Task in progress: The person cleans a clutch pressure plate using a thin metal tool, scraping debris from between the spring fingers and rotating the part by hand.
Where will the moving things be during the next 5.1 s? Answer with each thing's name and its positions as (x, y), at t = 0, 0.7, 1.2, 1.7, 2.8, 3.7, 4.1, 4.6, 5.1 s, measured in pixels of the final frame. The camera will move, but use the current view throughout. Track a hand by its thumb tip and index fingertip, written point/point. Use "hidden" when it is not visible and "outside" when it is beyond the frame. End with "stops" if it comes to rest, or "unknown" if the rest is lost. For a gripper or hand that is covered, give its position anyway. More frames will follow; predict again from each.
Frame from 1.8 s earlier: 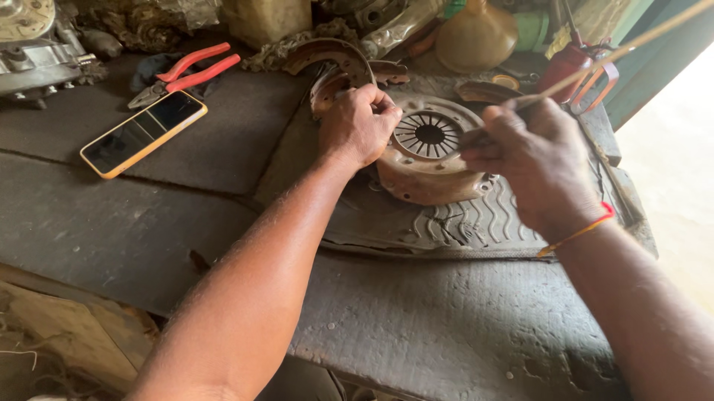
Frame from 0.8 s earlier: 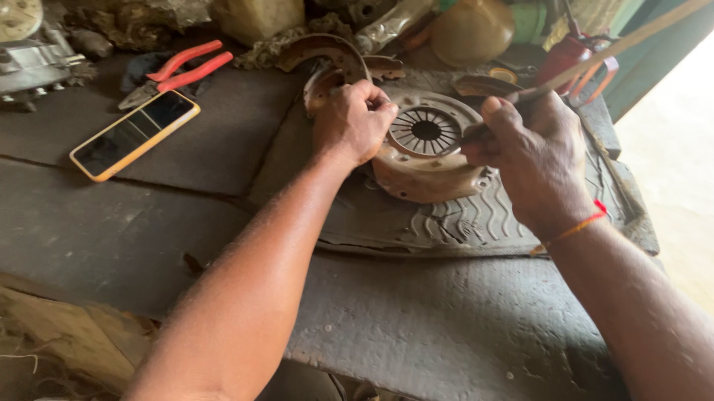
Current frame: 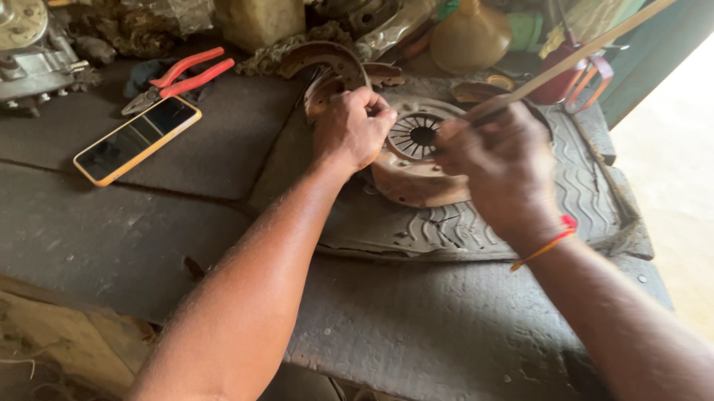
long thin metal hacksaw blade: (540, 79) (550, 211) (559, 84) (532, 167) (533, 161) (505, 143) (535, 146) (550, 139) (549, 130)
right hand: (450, 122)/(461, 117) (455, 182)/(447, 175) (474, 145)/(481, 125) (441, 171)/(434, 168) (433, 170)/(430, 171) (427, 170)/(418, 161) (437, 165)/(431, 159) (444, 166)/(440, 157) (446, 166)/(440, 155)

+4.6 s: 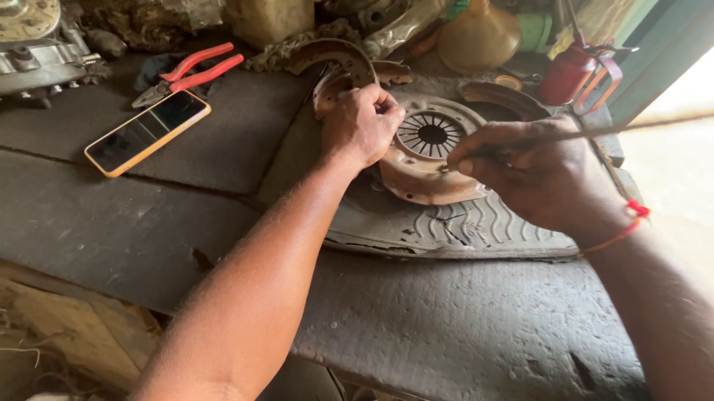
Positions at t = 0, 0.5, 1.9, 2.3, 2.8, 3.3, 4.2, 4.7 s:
long thin metal hacksaw blade: (569, 136) (568, 128) (590, 124) (580, 120) (553, 137) (571, 124) (584, 102) (573, 109)
right hand: (459, 162)/(455, 153) (461, 162)/(454, 151) (496, 153)/(490, 144) (490, 154)/(484, 145) (464, 159)/(461, 151) (469, 148)/(465, 144) (481, 144)/(477, 132) (471, 160)/(468, 148)

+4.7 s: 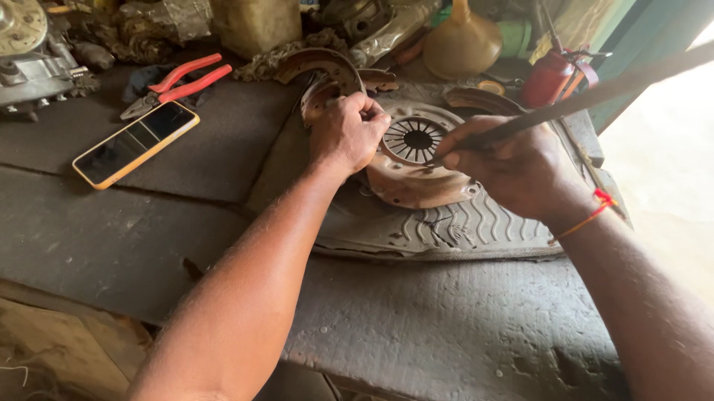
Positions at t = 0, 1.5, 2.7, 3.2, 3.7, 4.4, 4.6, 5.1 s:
long thin metal hacksaw blade: (549, 113) (580, 105) (578, 108) (566, 117) (562, 118) (567, 117) (562, 114) (574, 123)
right hand: (455, 163)/(451, 152) (496, 130)/(493, 126) (490, 134)/(491, 128) (473, 140)/(470, 134) (475, 136)/(472, 134) (471, 147)/(467, 143) (470, 148)/(471, 143) (472, 155)/(470, 150)

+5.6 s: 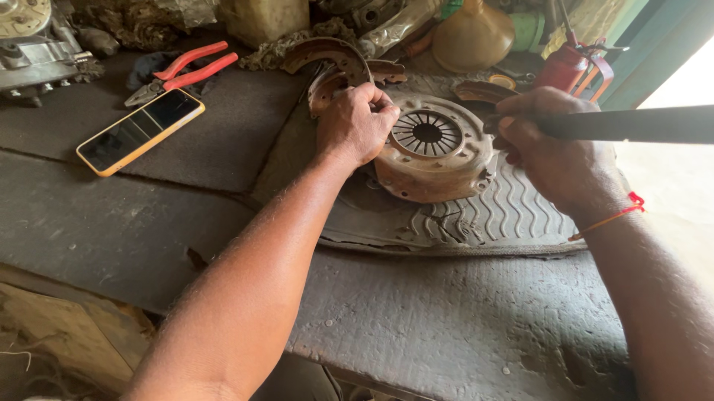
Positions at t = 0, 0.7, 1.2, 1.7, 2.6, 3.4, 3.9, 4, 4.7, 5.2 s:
long thin metal hacksaw blade: (602, 126) (602, 125) (591, 135) (597, 117) (586, 93) (526, 76) (517, 78) (532, 81) (517, 79) (527, 127)
right hand: (508, 119)/(501, 109) (500, 133)/(489, 124) (488, 145)/(478, 136) (491, 133)/(480, 132) (483, 123)/(501, 141) (450, 108)/(459, 150) (434, 118)/(444, 144) (456, 111)/(462, 146) (412, 131)/(429, 156) (422, 156)/(418, 135)

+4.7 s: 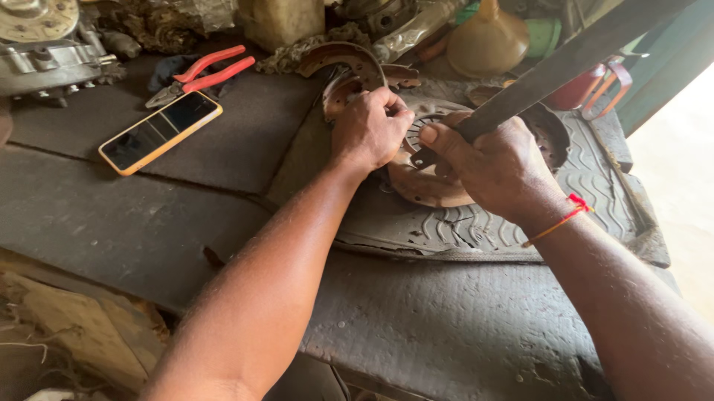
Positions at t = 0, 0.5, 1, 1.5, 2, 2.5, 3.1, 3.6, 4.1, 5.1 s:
long thin metal hacksaw blade: (533, 86) (542, 133) (542, 133) (545, 130) (548, 138) (550, 131) (547, 137) (547, 143) (541, 136) (545, 135)
right hand: (427, 136)/(443, 161) (436, 160)/(432, 140) (433, 153)/(430, 139) (435, 143)/(432, 132) (446, 154)/(440, 139) (446, 155)/(441, 142) (443, 158)/(438, 144) (438, 160)/(432, 148) (441, 164)/(432, 150) (440, 168)/(431, 152)

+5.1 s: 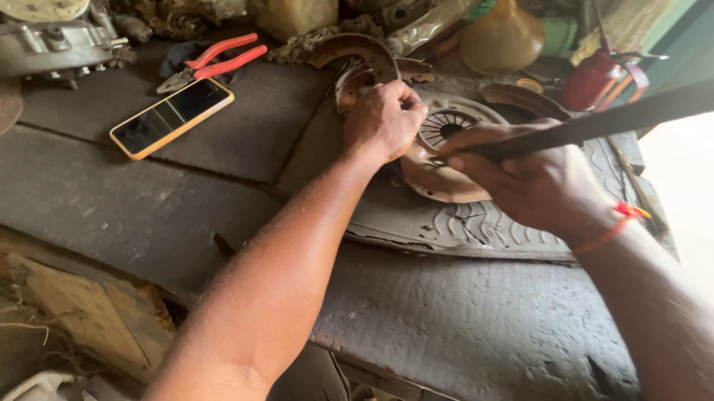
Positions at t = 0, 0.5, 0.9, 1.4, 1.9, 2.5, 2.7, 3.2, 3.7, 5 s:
long thin metal hacksaw blade: (566, 134) (563, 126) (567, 138) (563, 152) (557, 140) (558, 121) (561, 132) (557, 126) (577, 127) (590, 147)
right hand: (456, 164)/(447, 148) (458, 146)/(453, 131) (464, 156)/(457, 144) (457, 161)/(450, 150) (443, 144)/(442, 132) (443, 152)/(437, 141) (445, 146)/(441, 135) (452, 151)/(447, 138) (468, 142)/(462, 134) (489, 169)/(488, 155)

